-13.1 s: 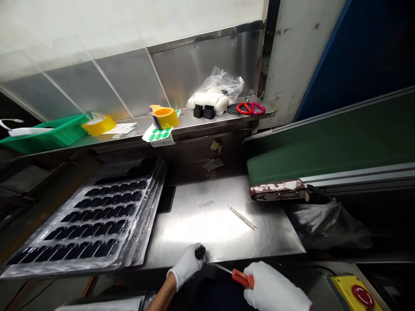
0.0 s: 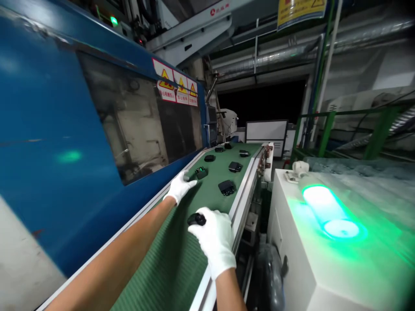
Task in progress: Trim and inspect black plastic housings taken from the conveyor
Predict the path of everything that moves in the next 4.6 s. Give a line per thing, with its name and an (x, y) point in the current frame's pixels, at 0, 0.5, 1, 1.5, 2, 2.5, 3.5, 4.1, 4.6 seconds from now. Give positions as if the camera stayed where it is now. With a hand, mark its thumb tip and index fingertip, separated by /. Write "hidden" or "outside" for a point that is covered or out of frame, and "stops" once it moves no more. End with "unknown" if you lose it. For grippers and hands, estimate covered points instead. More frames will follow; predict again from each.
black plastic housing: (201, 173) (166, 208) hidden hidden hidden hidden hidden hidden hidden
left hand: (194, 179)/(191, 175) (170, 203)/(169, 194) unknown
right hand: (192, 225)/(197, 216) (200, 216)/(205, 206) unknown

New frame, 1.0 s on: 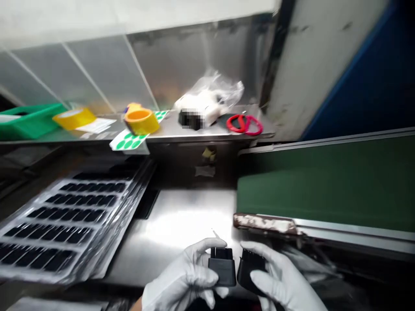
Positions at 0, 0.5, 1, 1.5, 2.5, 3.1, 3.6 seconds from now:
black plastic housing: (370, 242) (143, 282) (125, 292) (115, 300) (125, 292) (111, 292) (98, 295)
black plastic housing: (222, 267) (129, 281) (114, 291) (103, 299) (98, 291) (91, 295) (78, 300)
left hand: (223, 282)/(229, 249) (113, 297)/(140, 264) (106, 273)/(127, 267) outside/(117, 273) (83, 296)/(115, 267) (96, 294)/(92, 270) (90, 289)/(78, 262)

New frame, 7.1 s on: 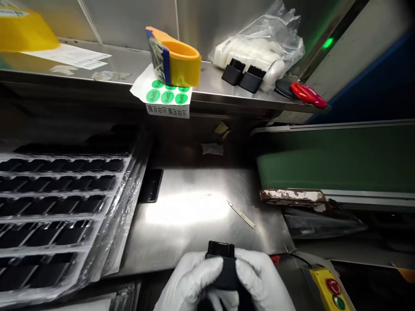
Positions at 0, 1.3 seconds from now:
black plastic housing: (222, 266) outside
right hand: (233, 262)/(216, 287) outside

